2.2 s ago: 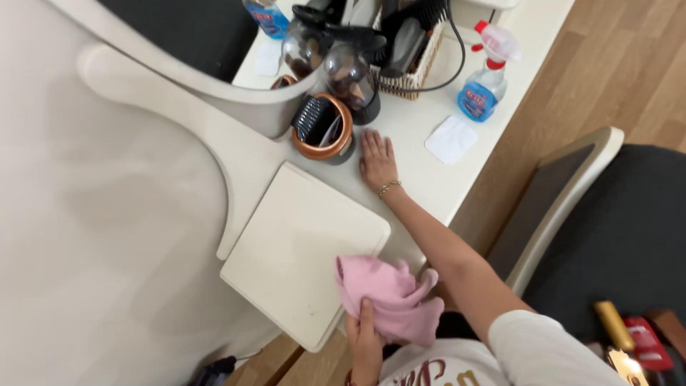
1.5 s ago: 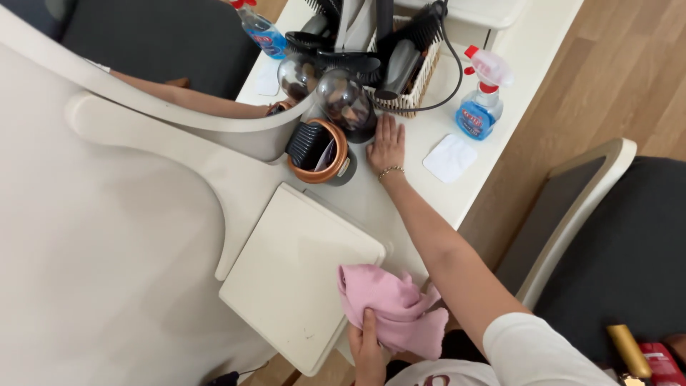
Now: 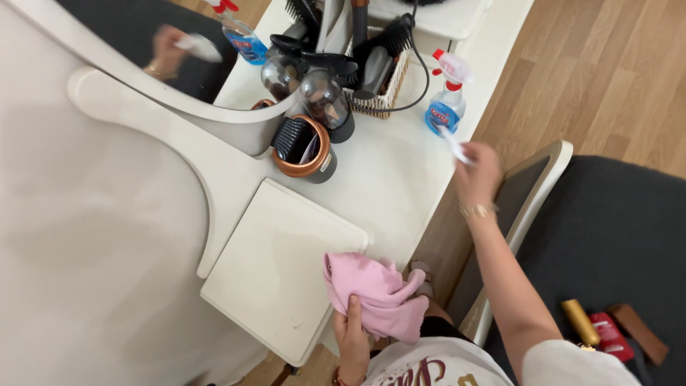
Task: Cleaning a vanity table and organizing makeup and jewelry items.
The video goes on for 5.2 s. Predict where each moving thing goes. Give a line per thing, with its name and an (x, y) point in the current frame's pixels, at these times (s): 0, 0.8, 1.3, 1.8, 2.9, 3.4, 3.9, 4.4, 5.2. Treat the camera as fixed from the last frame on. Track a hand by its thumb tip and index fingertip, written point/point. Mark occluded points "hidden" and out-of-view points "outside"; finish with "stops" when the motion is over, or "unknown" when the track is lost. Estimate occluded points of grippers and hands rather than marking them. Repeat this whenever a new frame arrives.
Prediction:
pink cleaning cloth: (375, 294) (389, 242) (384, 232) (374, 238) (407, 191) (309, 270) (298, 300) (306, 296) (306, 303)
small white wipe: (454, 146) (374, 37) (353, 24) (341, 28) stops
small black bin with copper rim: (304, 148) (304, 148) (304, 148) (304, 148) (304, 148) (304, 148) (302, 133) (300, 141) (258, 174)
left hand: (351, 298)/(357, 283) (372, 246)/(386, 254) (366, 238)/(378, 235) (345, 236)/(351, 227) (277, 302)/(247, 307) (295, 272)/(288, 261) (277, 304)/(271, 295) (293, 302)/(286, 293) (287, 309)/(280, 299)
right hand: (458, 155)/(464, 147) (386, 40)/(392, 37) (361, 28)/(369, 2) (396, 238)/(382, 233) (413, 178)/(407, 174) (320, 154)/(329, 132) (302, 170)/(325, 121) (304, 176)/(317, 127) (277, 221)/(276, 175)

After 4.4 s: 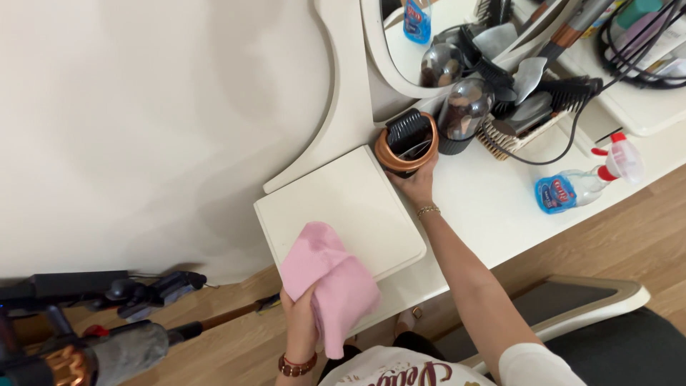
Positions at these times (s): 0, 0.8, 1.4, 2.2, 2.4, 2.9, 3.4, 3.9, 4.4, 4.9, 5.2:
pink cleaning cloth: (327, 281) (324, 288) (320, 304) (283, 258) (283, 258) (307, 291) (323, 288) (338, 285) (311, 325) (411, 307) (493, 166)
small black bin with copper rim: (406, 144) (367, 154) (311, 173) (307, 169) stops
clear domed makeup brush holder: (463, 114) (463, 114) (463, 114) (463, 114) (463, 114) (462, 112) (463, 116) (464, 177) (355, 222) (343, 217) (343, 217)
left hand: (314, 278)/(311, 265) (305, 281)/(303, 266) (298, 284)/(302, 270) (311, 206)/(281, 153) (311, 208)/(280, 152) (245, 263)/(261, 246) unknown
right hand: (386, 174)/(429, 142) (349, 203)/(377, 164) (318, 219)/(360, 161) (319, 209)/(327, 190) (331, 186)/(340, 154) (435, 144)/(481, 133) (432, 140)/(483, 127) (435, 206)/(477, 176) (360, 264)/(379, 204) (424, 319)/(412, 263) (493, 174)/(494, 163)

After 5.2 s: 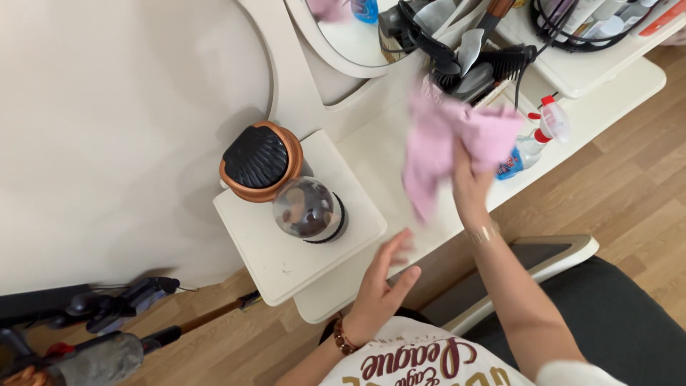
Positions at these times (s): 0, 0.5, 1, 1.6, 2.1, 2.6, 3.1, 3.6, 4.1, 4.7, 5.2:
pink cleaning cloth: (450, 142) (402, 137) (592, 243) (515, 293) (393, 129) (503, 275) (605, 293) (489, 275) (443, 269) (409, 271) (407, 275)
spray bottle of blue cleaner: (530, 144) (530, 144) (530, 144) (530, 144) (530, 144) (530, 144) (530, 144) (530, 144) (545, 137) (456, 176) (466, 190)
left hand: (416, 271)/(404, 231) (379, 280)/(389, 278) (404, 300)/(413, 302) (401, 305)/(409, 306) (381, 298)/(390, 297) (383, 294)/(391, 295) (397, 291)/(400, 291) (435, 278)/(437, 270) (453, 264)/(467, 263) (415, 266)/(423, 270) (354, 262)/(360, 261)
right hand: (450, 150)/(450, 139) (391, 155)/(387, 146) (562, 266)/(567, 261) (546, 275)/(547, 265) (380, 161)/(384, 144) (509, 270)/(520, 272) (592, 291)/(586, 287) (520, 275)/(526, 275) (544, 121)/(592, 90) (413, 150)/(426, 161) (427, 158)/(434, 168)

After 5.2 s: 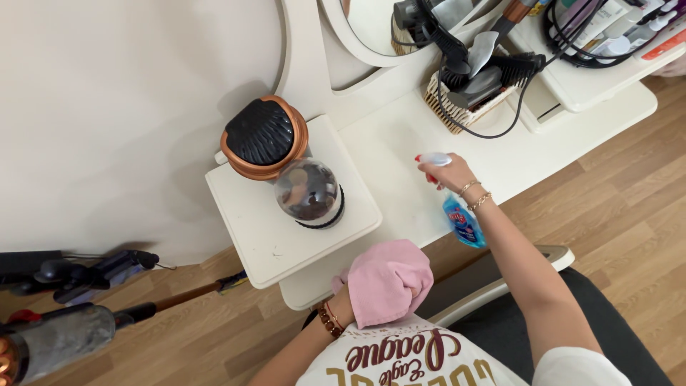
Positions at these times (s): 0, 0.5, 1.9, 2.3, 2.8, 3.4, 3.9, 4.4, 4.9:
pink cleaning cloth: (388, 281) (388, 281) (307, 322) (299, 312) (213, 316) (147, 370) (188, 368) (298, 343) (370, 304)
spray bottle of blue cleaner: (454, 202) (475, 214) (421, 280) (391, 307) (278, 310) (202, 244) stops
left hand: (336, 263)/(343, 263) (333, 273)/(339, 270) (316, 335)/(318, 332) (302, 319)/(311, 313) (211, 326)/(223, 321) (147, 360)/(150, 354) outside/(178, 359) (249, 334)/(264, 314) (340, 276)/(343, 279)
right hand: (420, 167)/(426, 176) (442, 174)/(447, 184) (399, 267)/(408, 266) (360, 307)/(363, 296) (243, 307)/(242, 296) (162, 229)/(168, 221) (251, 320)/(244, 300) (340, 368)/(355, 344) (411, 312)/(415, 294)

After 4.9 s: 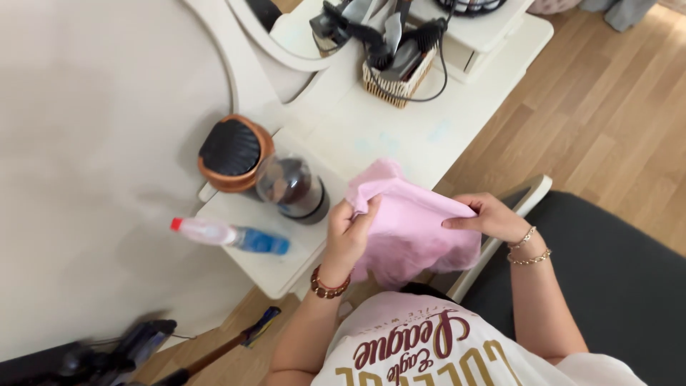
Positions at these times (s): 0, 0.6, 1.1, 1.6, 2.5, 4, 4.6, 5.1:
pink cleaning cloth: (409, 227) (417, 153) (426, 131) (402, 148) (352, 148) (360, 135) (362, 137) (412, 141)
left hand: (374, 202)/(378, 206) (358, 134)/(356, 131) (387, 131)/(382, 120) (403, 179)/(379, 166) (397, 185)/(366, 180) (396, 217)/(387, 205) (396, 215)/(393, 205) (419, 169)/(406, 152)
right hand: (446, 226)/(443, 213) (502, 111)/(494, 109) (434, 100)/(441, 74) (412, 156)/(418, 139) (323, 164)/(318, 150) (344, 114)/(355, 101) (343, 122)/(349, 103) (439, 162)/(436, 146)

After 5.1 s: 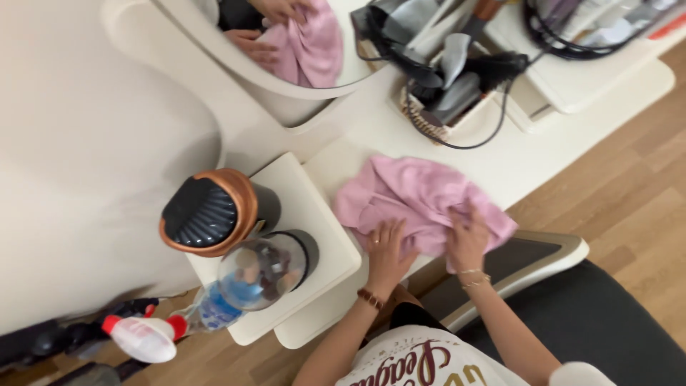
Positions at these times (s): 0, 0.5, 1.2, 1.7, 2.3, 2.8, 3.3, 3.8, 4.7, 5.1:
pink cleaning cloth: (420, 202) (560, 274) (578, 293) (455, 224) (393, 198) (357, 173) (378, 166) (372, 169) (426, 203) (405, 206)
left hand: (413, 247)/(405, 223) (516, 294)/(522, 291) (517, 278)/(511, 274) (450, 268)/(426, 269) (393, 230)/(370, 214) (385, 257)/(363, 240) (363, 288)/(361, 278) (334, 290)/(354, 288) (330, 288)/(353, 285) (392, 246)/(407, 255)
right hand: (446, 227)/(449, 210) (563, 275)/(566, 271) (602, 257)/(601, 253) (466, 229)/(473, 202) (367, 185)/(377, 147) (318, 186)/(315, 173) (353, 150)/(348, 139) (359, 150)/(357, 139) (396, 202)/(401, 178) (400, 236)/(390, 219)

